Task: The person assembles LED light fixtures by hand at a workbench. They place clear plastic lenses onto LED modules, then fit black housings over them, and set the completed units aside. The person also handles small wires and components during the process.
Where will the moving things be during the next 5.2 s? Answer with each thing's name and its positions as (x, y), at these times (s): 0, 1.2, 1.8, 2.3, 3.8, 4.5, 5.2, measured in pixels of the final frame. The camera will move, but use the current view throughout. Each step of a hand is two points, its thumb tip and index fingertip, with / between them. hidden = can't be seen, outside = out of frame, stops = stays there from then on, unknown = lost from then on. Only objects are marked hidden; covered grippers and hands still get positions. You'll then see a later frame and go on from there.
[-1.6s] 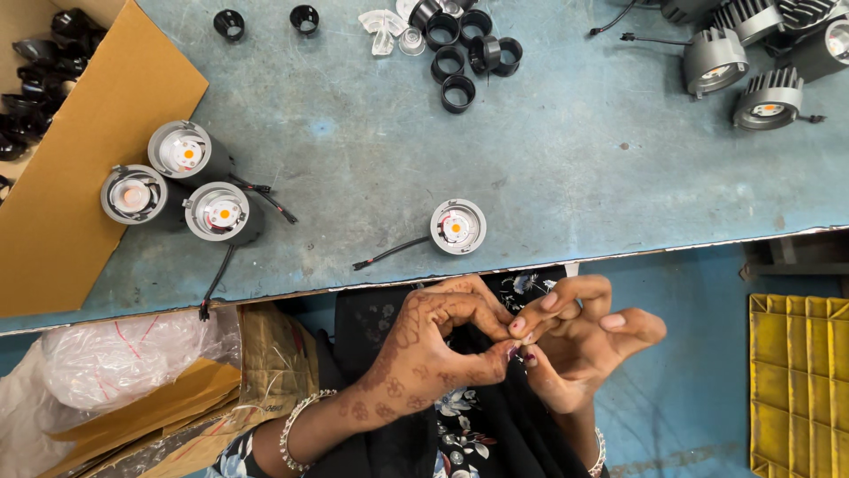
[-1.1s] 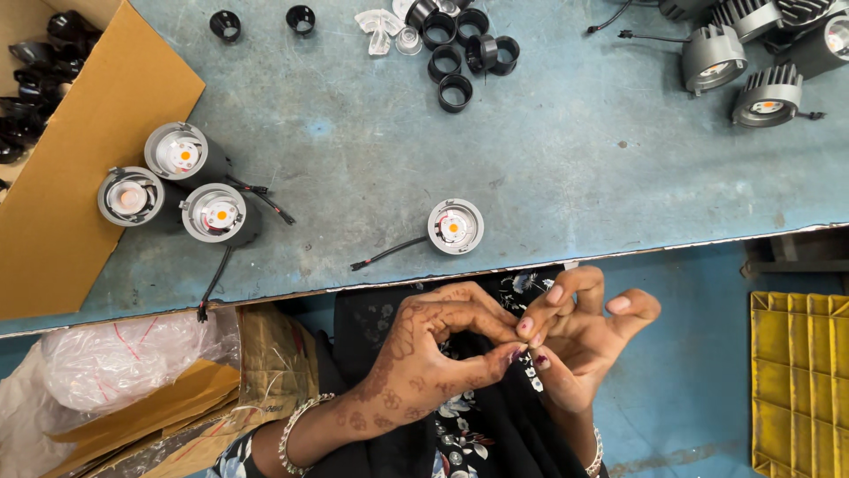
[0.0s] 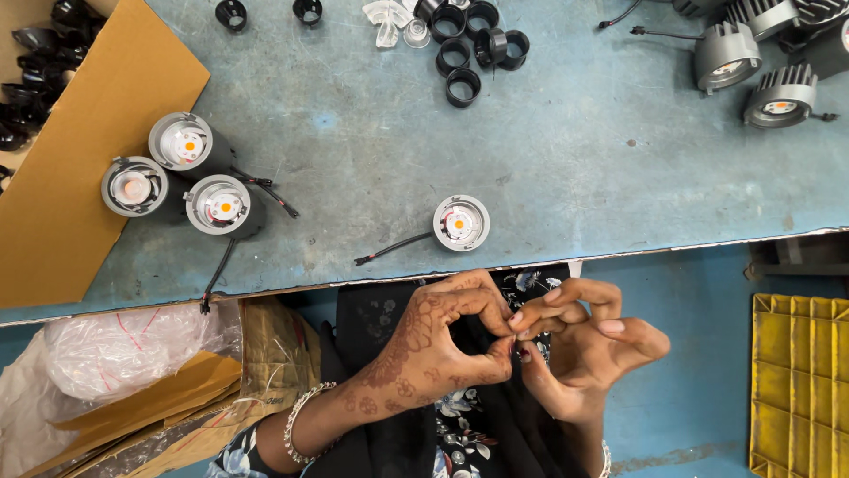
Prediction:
tiny metal component: (515, 337) (516, 347) (528, 346) (521, 340) (511, 336) (525, 341) (539, 340)
left hand: (508, 361)/(499, 348) (508, 370)/(497, 358) (514, 355)/(513, 343) (513, 350)/(510, 340) (505, 354)/(488, 344) (511, 343)/(515, 329) (516, 345)/(520, 333)
right hand: (522, 335)/(608, 318) (526, 346)/(617, 334) (529, 343)/(636, 321) (528, 339)/(626, 322) (520, 335)/(601, 315) (530, 341)/(626, 297) (550, 344)/(607, 269)

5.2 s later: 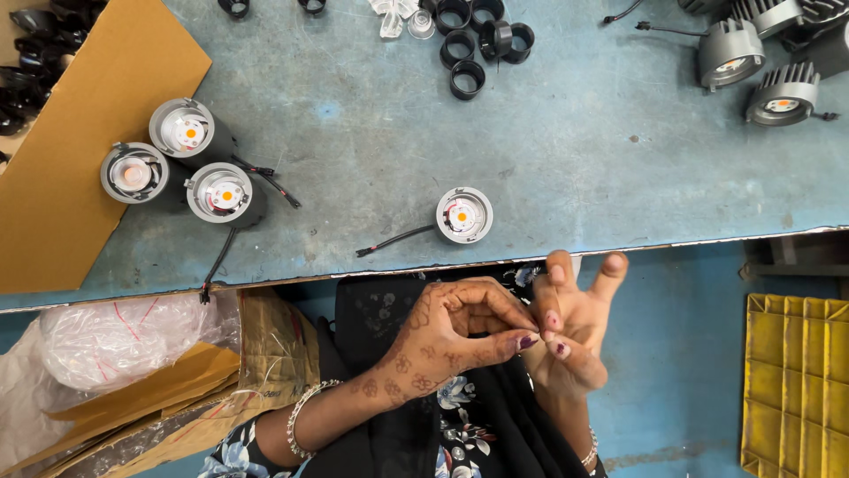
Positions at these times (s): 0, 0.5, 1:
left hand: (519, 342)/(523, 330) (523, 343)/(516, 324) (499, 313)/(504, 305)
right hand: (553, 341)/(612, 267) (551, 344)/(589, 261) (593, 337)/(583, 314)

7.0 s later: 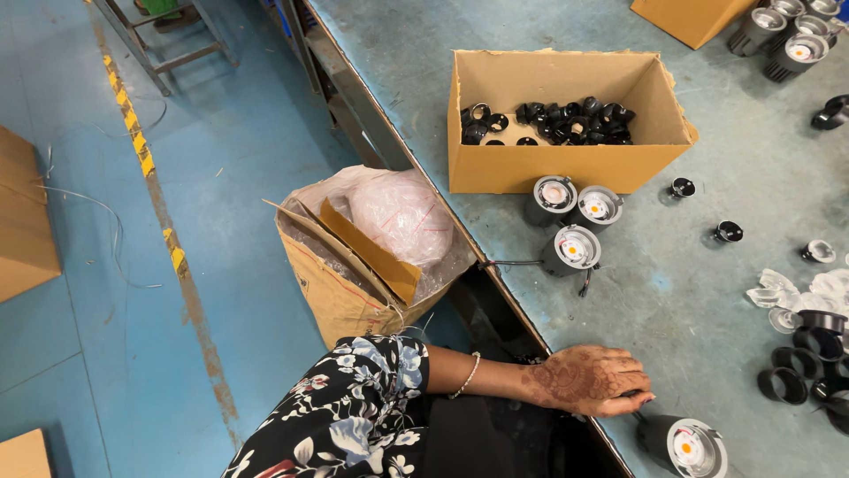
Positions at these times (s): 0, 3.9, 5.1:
left hand: (646, 407)/(640, 390) (664, 451)/(688, 443) unknown

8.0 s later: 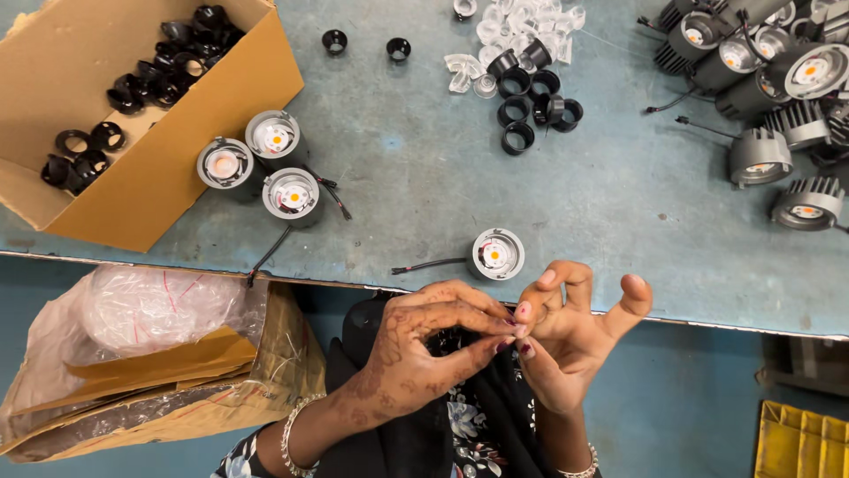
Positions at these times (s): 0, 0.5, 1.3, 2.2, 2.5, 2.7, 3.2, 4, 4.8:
tiny metal component: (515, 339) (513, 335) (507, 316) (499, 321) (498, 322) (499, 324) (506, 322) (501, 331) (516, 345)
left hand: (502, 348)/(506, 330) (493, 359)/(502, 335) (489, 348)/(495, 322) (491, 335)/(489, 328) (492, 338)/(489, 329) (491, 340)/(490, 328) (491, 334)/(497, 323) (492, 341)/(494, 330) (497, 361)/(504, 345)
right hand: (520, 338)/(636, 277) (515, 340)/(626, 328) (501, 329)/(578, 297) (496, 334)/(578, 269) (496, 334)/(581, 268) (496, 336)/(581, 269) (503, 334)/(588, 260) (502, 344)/(586, 267) (515, 358)/(623, 305)

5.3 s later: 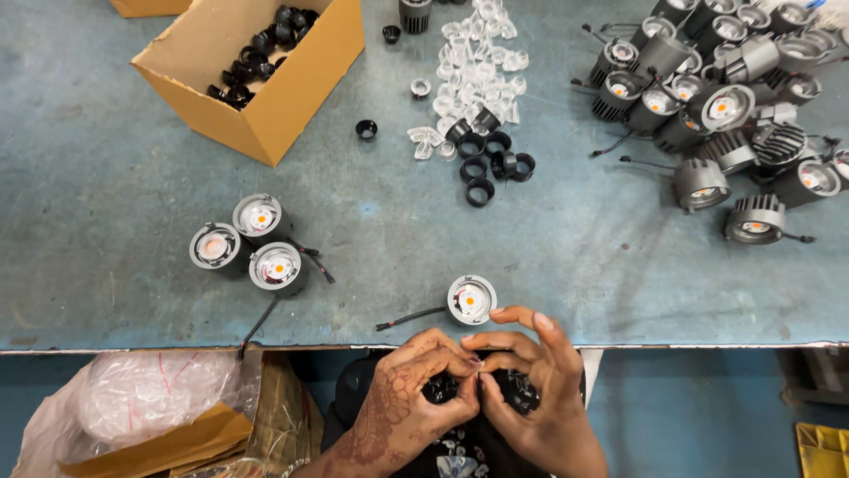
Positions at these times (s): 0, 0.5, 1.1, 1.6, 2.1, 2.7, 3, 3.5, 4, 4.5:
tiny metal component: (478, 365) (477, 354) (484, 372) (499, 364) (503, 368) (496, 362) (499, 367) (501, 368) (500, 367) (507, 378)
left hand: (477, 389)/(472, 372) (473, 370)/(469, 358) (478, 382)/(478, 372) (481, 368)/(490, 357) (486, 379)/(494, 364) (492, 390)/(491, 370) (489, 387)/(491, 371) (487, 399)/(496, 378) (495, 393)/(491, 379) (491, 398)/(498, 383)
right hand: (476, 383)/(537, 317) (478, 367)/(531, 329) (486, 384)/(550, 315) (505, 368)/(589, 282) (506, 375)/(604, 309) (492, 376)/(572, 335) (498, 376)/(599, 327) (500, 382)/(591, 331) (499, 383)/(588, 346) (506, 388)/(605, 343)

